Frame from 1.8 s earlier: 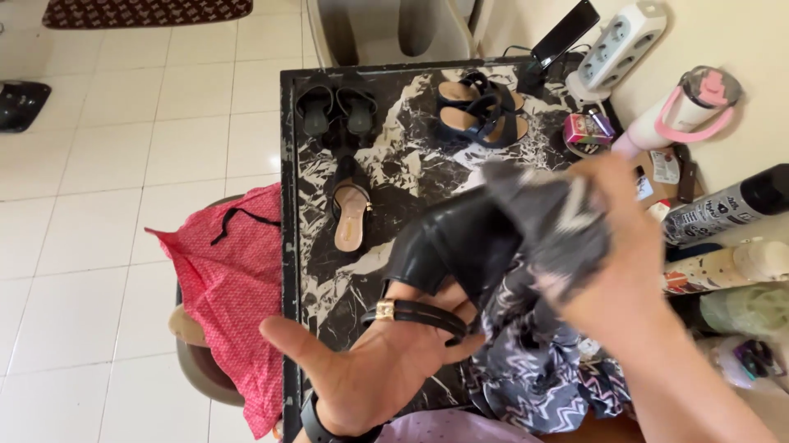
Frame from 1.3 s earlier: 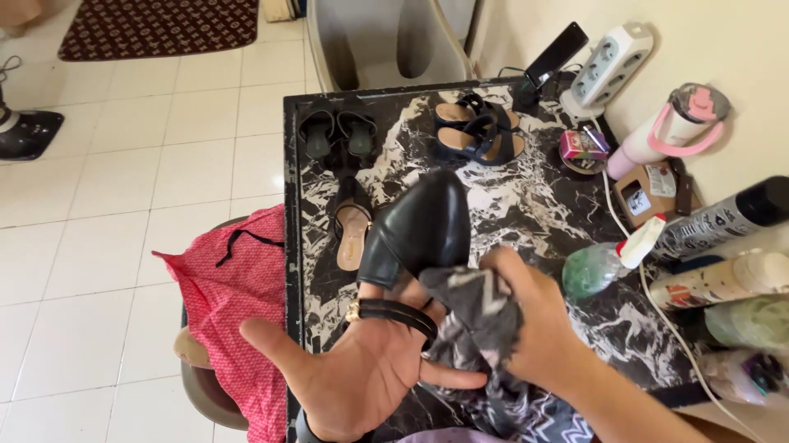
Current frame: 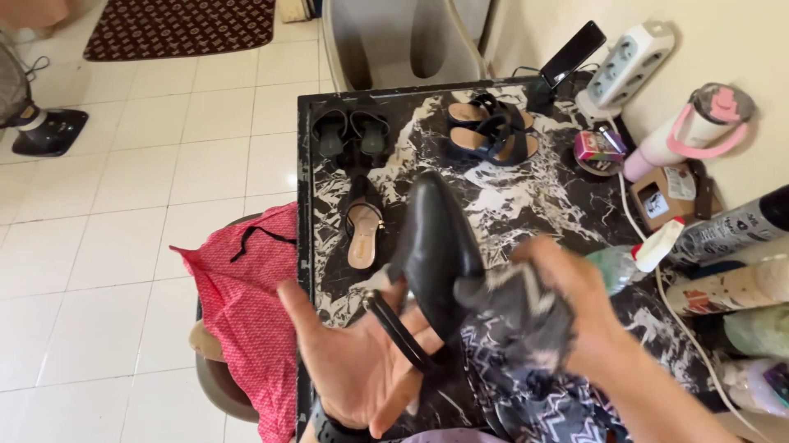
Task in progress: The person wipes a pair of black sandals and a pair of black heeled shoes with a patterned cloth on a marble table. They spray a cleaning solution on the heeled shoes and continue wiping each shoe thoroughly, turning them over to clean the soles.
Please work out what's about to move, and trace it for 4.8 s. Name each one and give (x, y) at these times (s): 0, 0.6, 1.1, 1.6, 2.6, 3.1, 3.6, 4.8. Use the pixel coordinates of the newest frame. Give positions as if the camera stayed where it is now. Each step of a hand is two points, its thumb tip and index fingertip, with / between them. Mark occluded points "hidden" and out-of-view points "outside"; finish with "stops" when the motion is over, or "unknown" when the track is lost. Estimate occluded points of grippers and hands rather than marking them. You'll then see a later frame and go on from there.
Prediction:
black pointed heeled mule: (432, 271) (445, 275) (452, 267) (402, 238) (386, 278) (404, 275) (425, 234) (401, 201)
dark zigzag-patterned cloth: (518, 345) (522, 323) (526, 361) (492, 341) (479, 330) (516, 317) (508, 332) (491, 350)
left hand: (281, 282)/(391, 291) (287, 286)/(407, 280) (296, 279)/(418, 268) (248, 335)/(407, 220) (431, 434)/(469, 282) (448, 403)/(476, 292) (274, 310)/(435, 227) (282, 252)/(389, 197)
right hand: (484, 296)/(504, 284) (484, 267)/(507, 259) (487, 307)/(506, 293) (476, 287)/(494, 275) (483, 322)/(497, 297) (502, 296)/(513, 262) (491, 275)/(501, 268) (497, 266)/(485, 262)

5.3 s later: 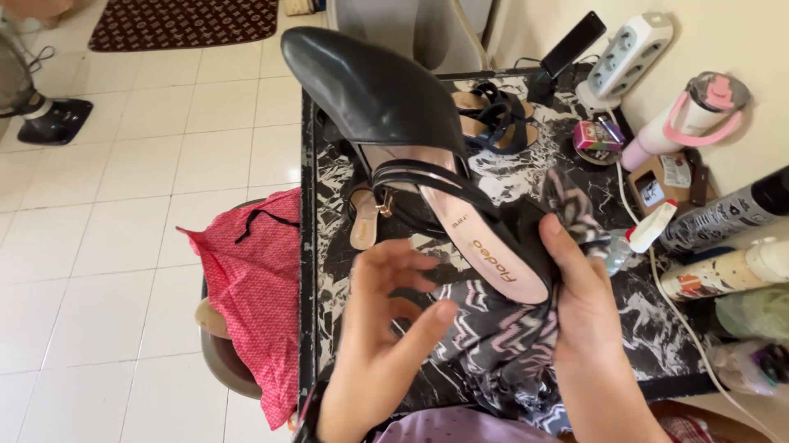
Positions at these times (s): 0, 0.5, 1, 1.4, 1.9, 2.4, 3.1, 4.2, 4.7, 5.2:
black pointed heeled mule: (417, 160) (399, 177) (342, 198) (361, 210) (342, 213) (414, 246) (367, 223) (420, 224) (409, 229) (392, 227)
dark zigzag-patterned cloth: (512, 326) (515, 326) (495, 317) (495, 315) (487, 336) (499, 323) (501, 336) (495, 300) (478, 328) (486, 338)
left hand: (445, 304)/(411, 255) (469, 285)/(432, 234) (407, 241)/(403, 227) (398, 241)/(404, 226) (378, 243)/(391, 223) (403, 234)/(441, 246) (383, 248)/(411, 213) (397, 260)/(467, 262) (367, 252)/(465, 248) (357, 225)/(430, 234)
right hand: (548, 222)/(512, 223) (521, 240)/(523, 217) (473, 324)/(468, 310) (462, 322)/(467, 313) (446, 338)/(453, 331) (460, 309)/(467, 296) (471, 329)/(468, 387) (463, 372)/(456, 254) (486, 394)/(464, 365) (458, 375)/(441, 352)

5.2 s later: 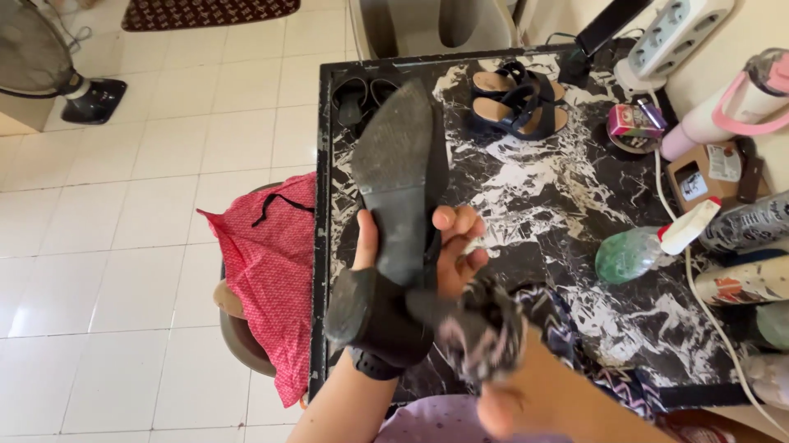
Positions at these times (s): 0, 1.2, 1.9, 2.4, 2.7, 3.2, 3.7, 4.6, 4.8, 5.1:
black pointed heeled mule: (397, 219) (377, 176) (410, 231) (400, 255) (400, 255) (400, 255) (400, 255) (405, 224) (404, 240) (391, 240)
dark zigzag-patterned cloth: (499, 330) (479, 332) (530, 333) (510, 320) (561, 317) (522, 339) (484, 332) (445, 319) (439, 312) (438, 310)
left hand: (360, 216)/(438, 228) (394, 244)/(373, 191) (425, 275)/(395, 269) (497, 348)/(466, 274) (492, 318)/(494, 321) (513, 313)/(497, 278) (435, 337)/(432, 304) (400, 242)/(402, 235) (394, 251)/(395, 245) (385, 262)/(383, 259)
right hand: (468, 366)/(453, 341) (440, 342)/(474, 359) (572, 293)/(572, 276) (541, 301)/(581, 343) (656, 348)/(679, 279) (532, 379)/(523, 377) (531, 280)/(543, 277) (394, 301)/(398, 306) (386, 291)/(394, 304) (356, 318)/(382, 319)

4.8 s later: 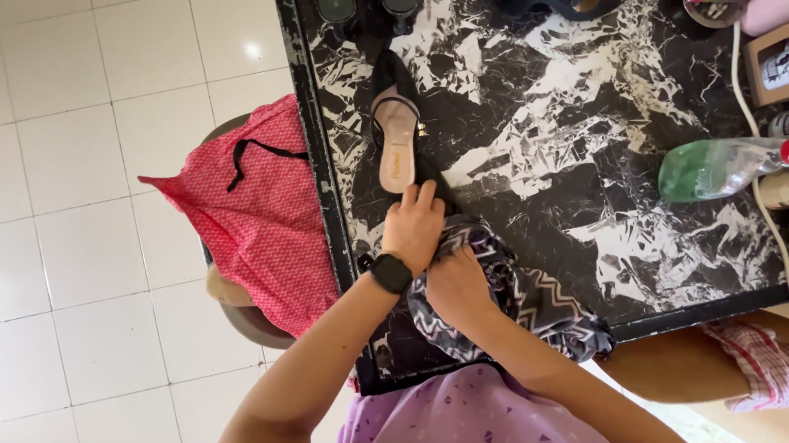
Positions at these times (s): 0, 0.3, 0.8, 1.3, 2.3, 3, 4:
black pointed heeled mule: (441, 203) (431, 211) (427, 197) (429, 197) (449, 250) (362, 283) (285, 161)
dark zigzag-patterned cloth: (505, 293) (508, 297) (509, 290) (511, 290) (612, 295) (650, 253) (650, 253)
left hand: (430, 216)/(430, 210) (428, 240)/(424, 235) (431, 229)/(428, 221) (437, 226)/(432, 223) (463, 266)/(395, 252) (409, 348)/(331, 319) (342, 237)/(264, 205)
right hand: (430, 268)/(440, 279) (405, 311)/(434, 305) (412, 274)/(425, 256) (447, 299)/(448, 290) (651, 263)/(668, 247) (415, 176)/(417, 169) (409, 160)/(419, 157)

